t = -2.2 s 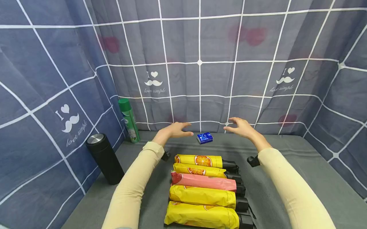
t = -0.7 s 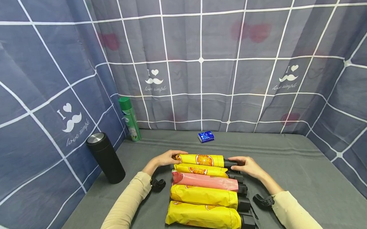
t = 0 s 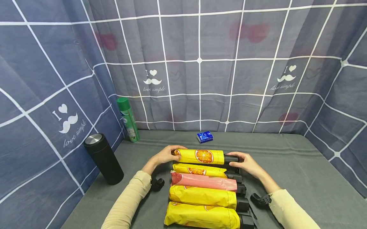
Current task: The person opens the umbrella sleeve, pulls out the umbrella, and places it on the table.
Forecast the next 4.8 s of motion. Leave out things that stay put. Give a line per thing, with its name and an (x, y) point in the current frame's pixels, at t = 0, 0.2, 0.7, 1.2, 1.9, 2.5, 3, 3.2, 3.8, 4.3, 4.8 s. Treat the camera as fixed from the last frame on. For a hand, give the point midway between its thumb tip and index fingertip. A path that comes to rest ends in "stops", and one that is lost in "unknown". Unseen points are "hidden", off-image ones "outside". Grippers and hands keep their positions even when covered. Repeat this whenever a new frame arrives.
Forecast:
yellow orange-print umbrella sleeve: (200, 156) (201, 149) (202, 146) (193, 144) (181, 145) (175, 151) stops
black and yellow folded umbrella: (231, 158) (233, 151) (235, 150) (232, 148) (237, 150) (238, 155) (239, 157) (239, 157) (239, 157) (238, 153) (238, 153)
left hand: (182, 155) (183, 148) (182, 142) (174, 141) (161, 142) (157, 147) (159, 148) (160, 148) (165, 145) (181, 162) (186, 169)
right hand: (228, 160) (231, 153) (232, 150) (242, 150) (257, 152) (259, 157) (258, 161) (258, 162) (257, 160) (259, 159) (260, 157)

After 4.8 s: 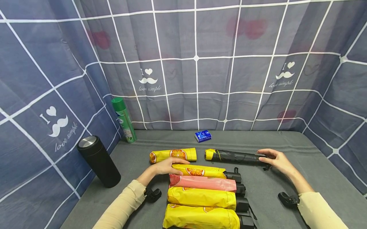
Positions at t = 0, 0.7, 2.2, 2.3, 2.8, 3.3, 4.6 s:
yellow orange-print umbrella sleeve: (198, 170) (200, 170) (202, 157) (202, 157) (199, 158) (194, 157) (176, 157)
black and yellow folded umbrella: (233, 176) (234, 175) (237, 160) stops
left hand: (184, 170) (187, 168) (187, 154) (186, 155) (183, 155) (178, 155) (158, 155)
right hand: (259, 156) (251, 154) (231, 160) (231, 160) (234, 159) (240, 161) (255, 161)

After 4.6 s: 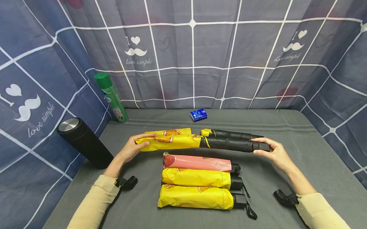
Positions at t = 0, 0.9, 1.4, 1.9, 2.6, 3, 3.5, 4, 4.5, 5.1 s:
yellow orange-print umbrella sleeve: (169, 142) (162, 147) stops
left hand: (150, 140) (146, 143) (147, 144) (147, 144) (145, 140) (165, 153) (175, 163) (177, 165) (176, 163) (175, 156)
right hand: (253, 146) (256, 149) (255, 150) (254, 152) (254, 151) (254, 151) (254, 151) (254, 151) (257, 149) (245, 153)

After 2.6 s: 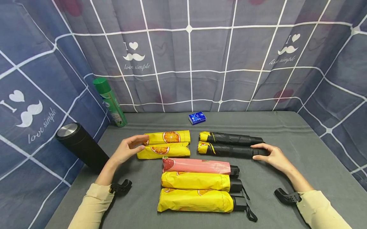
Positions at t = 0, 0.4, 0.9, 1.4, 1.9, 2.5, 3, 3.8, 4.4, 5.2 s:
pink umbrella sleeve: (196, 165) (196, 165) (197, 166) (197, 167) (197, 165) (198, 161) (199, 155) (199, 156) (196, 155) (174, 152)
black and pink folded umbrella: (234, 170) (234, 170) (234, 170) (234, 170) (234, 171) (236, 166) (240, 157) (241, 157) (241, 155) (237, 153)
left hand: (144, 143) (164, 156) (174, 166) (176, 168) (176, 166) (175, 158) (174, 154) (176, 155) (172, 153) (149, 153)
right hand: (253, 152) (252, 152) (252, 152) (253, 153) (256, 151) (244, 154) (238, 159) (233, 159) (237, 157) (257, 155)

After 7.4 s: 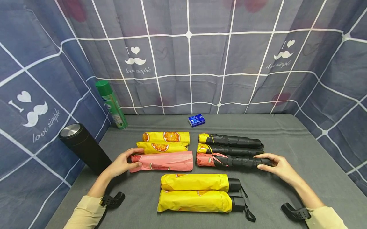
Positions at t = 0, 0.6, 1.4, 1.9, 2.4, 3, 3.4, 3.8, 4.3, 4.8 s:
yellow umbrella sleeve: (194, 182) (194, 182) (194, 182) (195, 182) (195, 181) (199, 174) (200, 175) (196, 172) (188, 174) (190, 172)
black and yellow folded umbrella: (234, 184) (234, 184) (234, 184) (234, 185) (234, 186) (244, 179) (245, 180) (245, 174) stops
left hand: (139, 159) (143, 156) (171, 181) (176, 184) (177, 182) (178, 174) (178, 174) (174, 172) (166, 173) (164, 172)
right hand: (257, 162) (257, 163) (258, 164) (257, 164) (259, 161) (241, 177) (236, 182) (241, 177) (252, 176) (258, 175)

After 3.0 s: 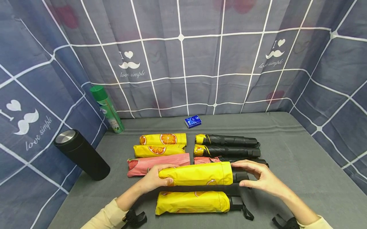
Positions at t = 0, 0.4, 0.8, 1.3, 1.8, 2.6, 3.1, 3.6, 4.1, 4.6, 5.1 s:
yellow umbrella sleeve: (196, 174) (197, 176) (193, 173) (185, 175) (187, 173) (176, 173) (170, 172) (167, 173) (159, 178) (159, 180) (159, 181)
left hand: (175, 175) (175, 176) (171, 173) (162, 175) (161, 174) (149, 173) (144, 171) (139, 171) (134, 175) (134, 177) (132, 175)
right hand: (237, 176) (233, 181) (237, 175) (248, 175) (254, 173) (258, 172) (261, 171) (263, 171) (262, 173) (258, 176) (257, 178)

